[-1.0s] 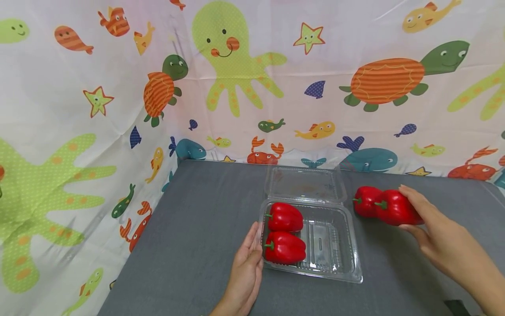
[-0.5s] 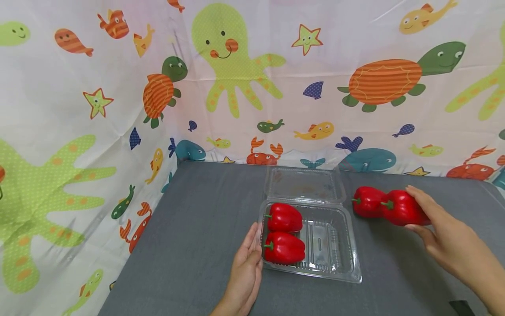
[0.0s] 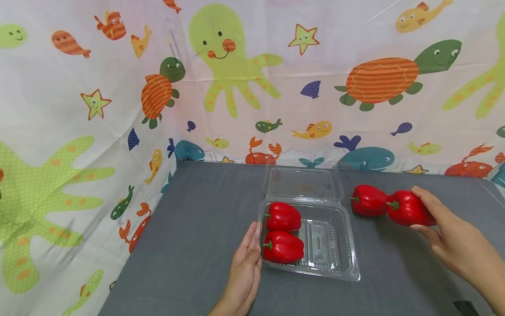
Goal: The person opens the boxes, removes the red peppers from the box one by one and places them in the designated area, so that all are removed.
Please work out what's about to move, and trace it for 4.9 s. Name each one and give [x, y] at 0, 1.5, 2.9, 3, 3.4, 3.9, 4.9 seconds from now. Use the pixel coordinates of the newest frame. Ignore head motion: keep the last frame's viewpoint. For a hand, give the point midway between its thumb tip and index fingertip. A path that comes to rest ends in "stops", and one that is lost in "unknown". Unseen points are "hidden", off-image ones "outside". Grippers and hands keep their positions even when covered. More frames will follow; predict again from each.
right hand: [411, 211] [422, 209] stops

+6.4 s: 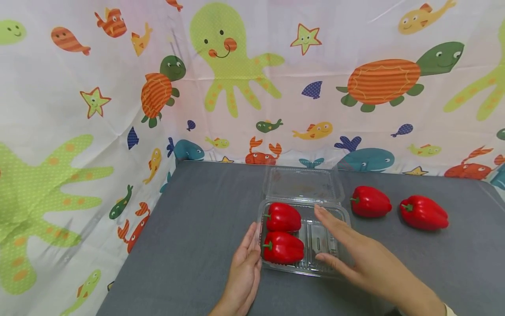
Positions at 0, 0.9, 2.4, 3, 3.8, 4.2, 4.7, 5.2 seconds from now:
right hand: [317, 236] [290, 243] [278, 245] stops

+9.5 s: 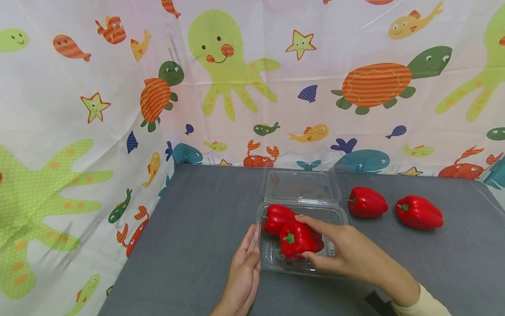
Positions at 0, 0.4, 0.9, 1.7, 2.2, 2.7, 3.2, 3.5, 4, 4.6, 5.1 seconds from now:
red bell pepper: [301, 240] [309, 236] [318, 233] [332, 229] [341, 226] [350, 226] [361, 227] [366, 227] [373, 229] [377, 232] [379, 234]
right hand: [302, 238] [309, 235] [319, 233] [331, 229] [340, 228] [350, 227] [361, 228] [367, 229] [374, 231] [376, 234] [377, 236]

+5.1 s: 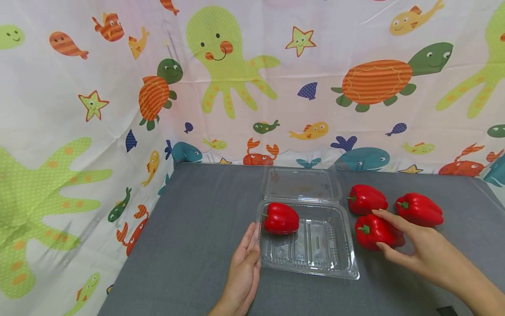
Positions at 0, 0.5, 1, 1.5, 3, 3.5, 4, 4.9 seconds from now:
right hand: [377, 234] [376, 234] [376, 234] [373, 234] [372, 235] [353, 226] [323, 223] [303, 223]

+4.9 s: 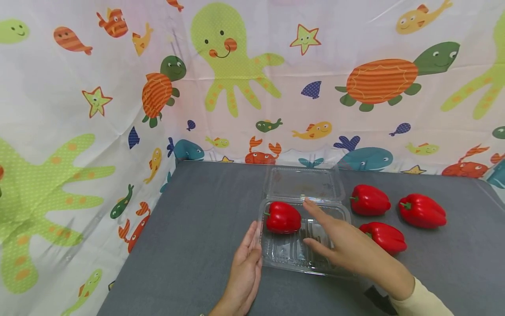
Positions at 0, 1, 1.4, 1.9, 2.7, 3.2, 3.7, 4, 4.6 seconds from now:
red bell pepper: [283, 218] [283, 218] [283, 218] [283, 218] [281, 224] [283, 226] [289, 224] [295, 223] [306, 222]
right hand: [305, 223] [287, 226] [283, 220] [281, 220] [280, 222] [284, 223] [288, 224] [295, 224] [307, 223]

